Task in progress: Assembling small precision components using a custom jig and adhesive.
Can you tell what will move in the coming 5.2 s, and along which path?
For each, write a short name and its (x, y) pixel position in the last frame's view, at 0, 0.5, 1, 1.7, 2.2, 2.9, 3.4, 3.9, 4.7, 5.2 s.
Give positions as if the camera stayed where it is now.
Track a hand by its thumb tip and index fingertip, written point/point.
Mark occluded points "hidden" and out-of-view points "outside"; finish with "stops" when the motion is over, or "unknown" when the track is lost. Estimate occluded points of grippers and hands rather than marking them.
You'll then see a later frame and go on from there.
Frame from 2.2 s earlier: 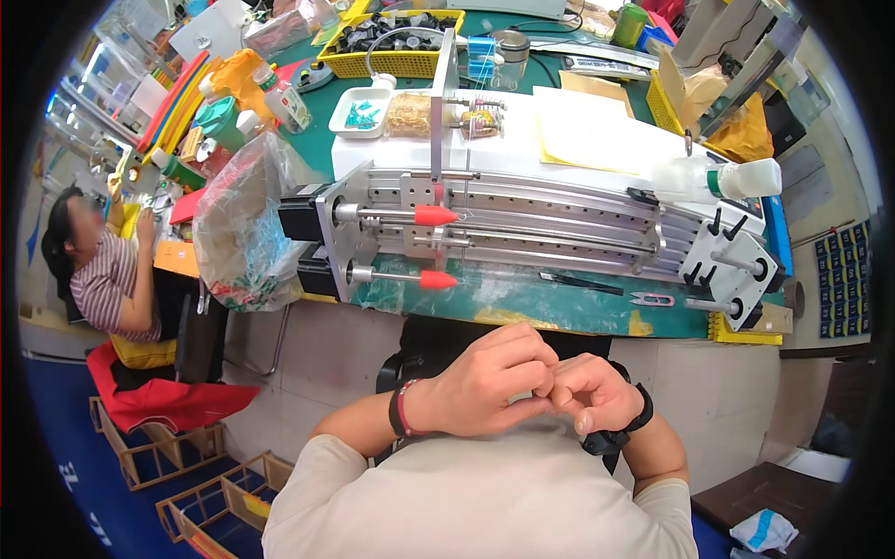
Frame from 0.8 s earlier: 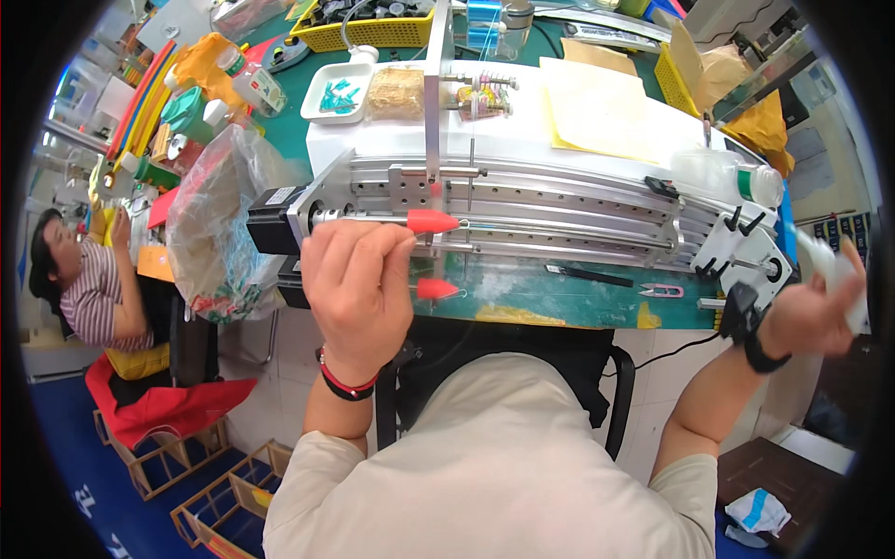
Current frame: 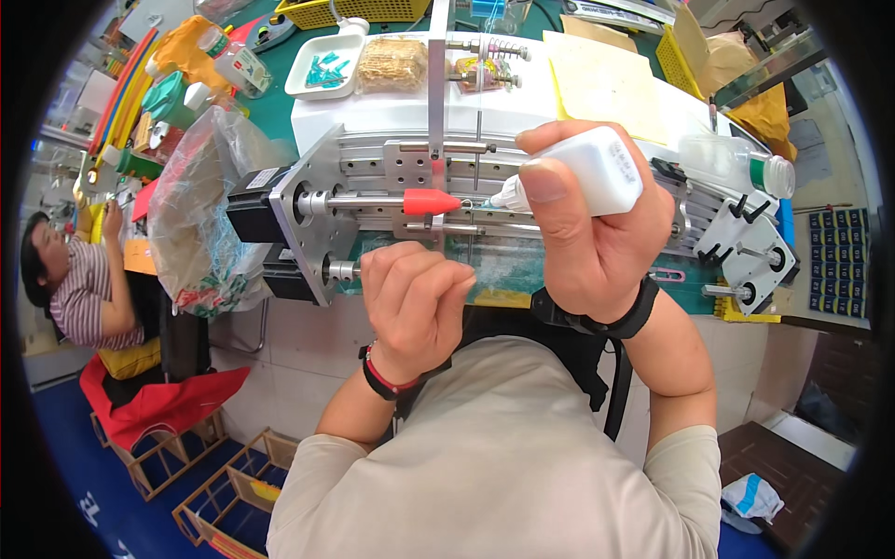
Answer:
white glue bottle: (587, 173) (632, 202) (573, 263) (558, 276) (553, 272) (560, 288) (554, 285) (552, 290) (613, 292) (821, 179)
right hand: (498, 176)/(528, 153) (550, 192)/(573, 159) (543, 266)/(539, 244) (511, 291)/(524, 257) (514, 285)/(523, 259) (505, 303)/(526, 263) (498, 295)/(519, 257) (498, 297)/(519, 259) (551, 296)/(577, 252) (820, 167)/(810, 155)

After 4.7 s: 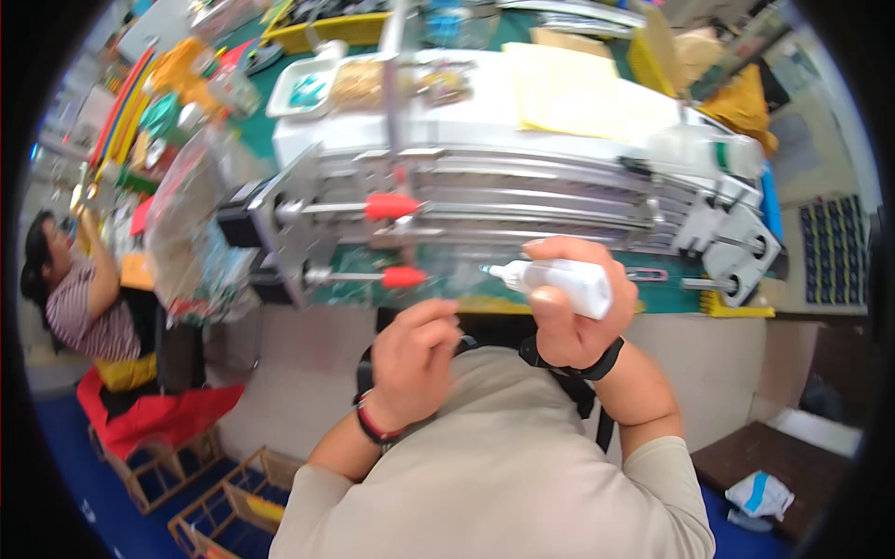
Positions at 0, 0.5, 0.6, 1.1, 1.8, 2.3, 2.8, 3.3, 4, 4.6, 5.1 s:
white glue bottle: (568, 285) (782, 145) (763, 158) stops
black craft knife: (592, 265) (592, 265) (592, 265) (559, 272) (547, 357) (506, 329) (515, 364) (526, 337) (500, 335) (517, 348) (573, 310)
left hand: (448, 328)/(449, 332) (428, 283)/(429, 266) (424, 290)/(424, 269) (412, 309)/(406, 287) (438, 294)/(441, 283) (440, 297)/(448, 291) (355, 353)/(350, 341) (406, 291)/(428, 280) (397, 286)/(431, 270) (389, 287)/(427, 269) (410, 249)/(437, 239)
right hand: (504, 293)/(526, 249) (781, 134)/(772, 128) (760, 163)/(782, 149) (560, 279)/(565, 267) (521, 356)/(522, 337) (477, 322)/(483, 311) (486, 359)/(486, 348) (497, 330)/(500, 313) (464, 329)/(472, 314) (485, 346)/(492, 329) (539, 317)/(551, 290)

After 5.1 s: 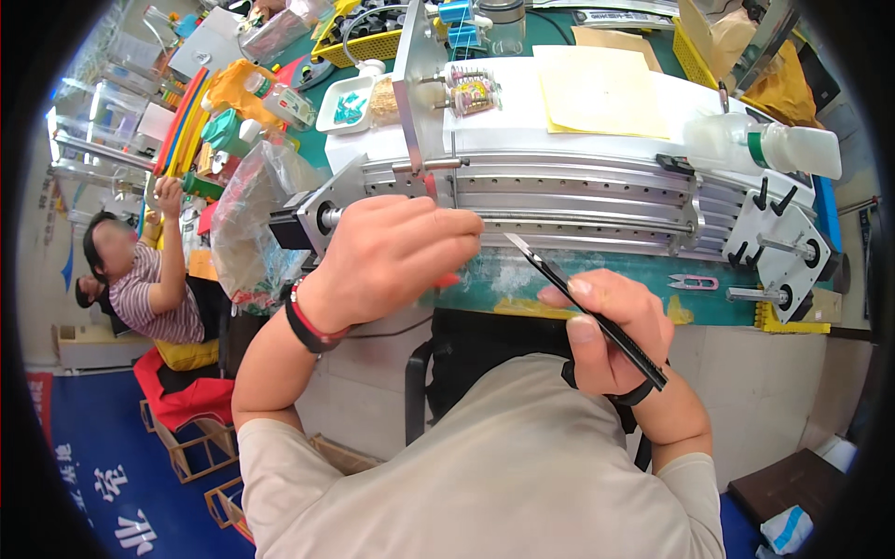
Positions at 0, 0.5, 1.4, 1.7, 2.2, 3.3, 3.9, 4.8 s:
black craft knife: (592, 313) (549, 277) (622, 276) stops
left hand: (447, 247)/(469, 237) (429, 212)/(453, 197) (286, 234)/(237, 165) (515, 385)/(534, 369) (561, 344)/(572, 329) (563, 362)/(581, 348) (498, 301)/(528, 270) (665, 396)/(689, 377)
right hand: (561, 318)/(569, 290) (509, 269)/(518, 247) (655, 307)/(629, 300) (765, 283)/(751, 300) (759, 284)/(752, 295) (722, 299)/(714, 299) (654, 329)/(647, 334) (714, 377)/(721, 381)

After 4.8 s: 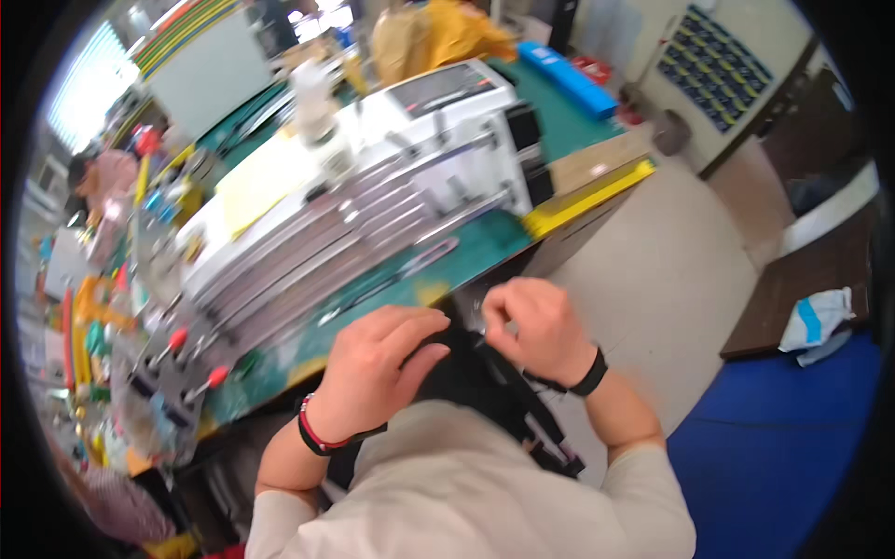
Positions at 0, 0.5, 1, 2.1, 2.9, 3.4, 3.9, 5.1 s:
left hand: (435, 360)/(439, 329) (550, 273)/(554, 236) (527, 285)/(528, 232) (532, 282)/(537, 229) (414, 348)/(414, 344) (443, 278)/(447, 277) (467, 292)/(471, 275) (236, 385)/(233, 385)
right hand: (490, 312)/(495, 310) (628, 258)/(632, 253) (632, 211)/(636, 209) (581, 337)/(583, 334) (435, 358)/(438, 351) (454, 277)/(457, 279) (500, 208)/(502, 217) (429, 274)/(428, 285)

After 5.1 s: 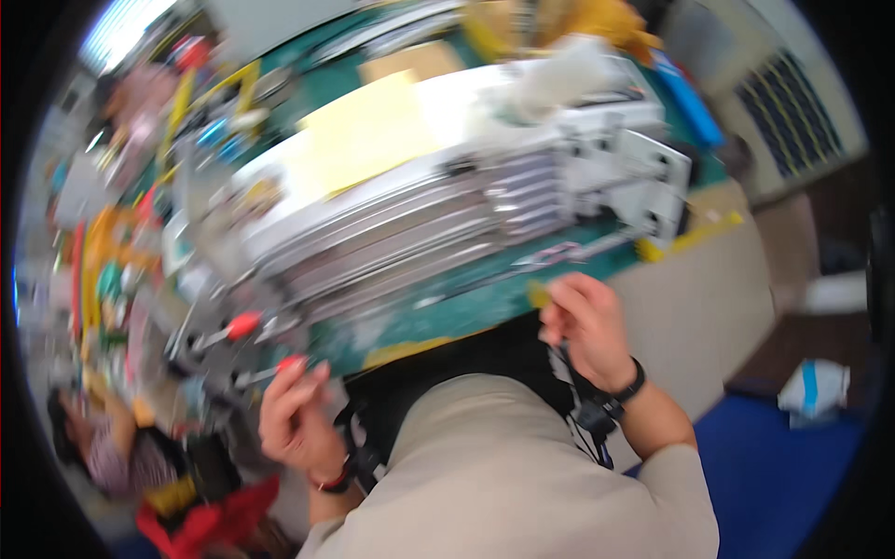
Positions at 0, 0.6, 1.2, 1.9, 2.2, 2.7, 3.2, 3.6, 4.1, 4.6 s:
left hand: (311, 382)/(311, 385) (327, 357)/(303, 349) (322, 349)/(314, 342) (295, 366)/(295, 370) (325, 365)/(321, 364) (472, 368)/(469, 365) (468, 354)/(465, 349) (468, 364)/(466, 355) (453, 380)/(439, 337) (525, 384)/(533, 367)
right hand: (557, 285)/(550, 295) (361, 346)/(358, 337) (375, 347)/(395, 346) (390, 308)/(389, 331) (533, 282)/(522, 297) (638, 162)/(641, 185) (623, 187)/(615, 192) (602, 202)/(596, 202) (533, 275)/(533, 288) (542, 376)/(550, 380)

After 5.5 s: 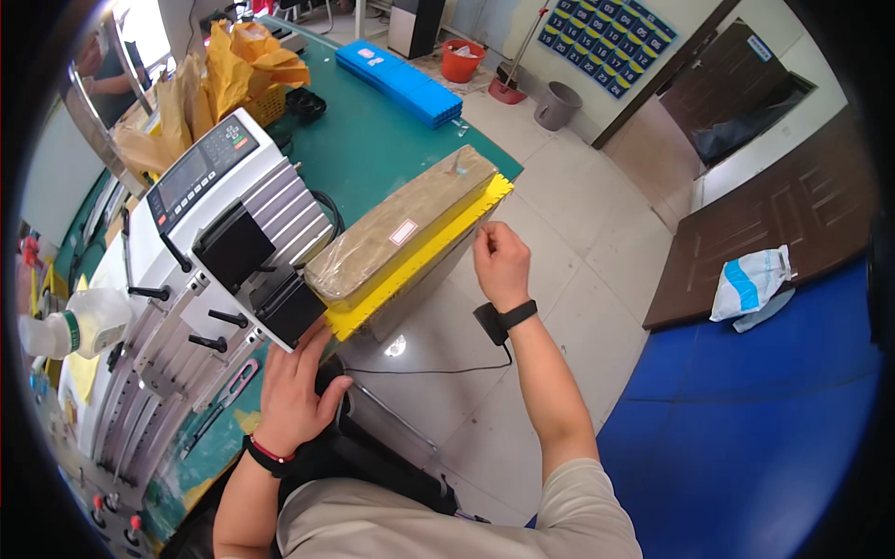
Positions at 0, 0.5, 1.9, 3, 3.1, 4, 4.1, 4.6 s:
left hand: (345, 379)/(325, 329) (355, 385)/(327, 329) (370, 447)/(371, 432) (186, 436)/(181, 410) (169, 436)/(175, 418) (212, 442)/(204, 407) (210, 437)/(200, 398) (137, 536)/(154, 553)
right hand: (479, 235)/(483, 233) (457, 252)/(459, 249) (521, 402)/(527, 397) (197, 396)/(203, 399) (189, 432)/(193, 432) (219, 262)/(232, 271) (217, 270)/(229, 283) (200, 346)/(202, 355)

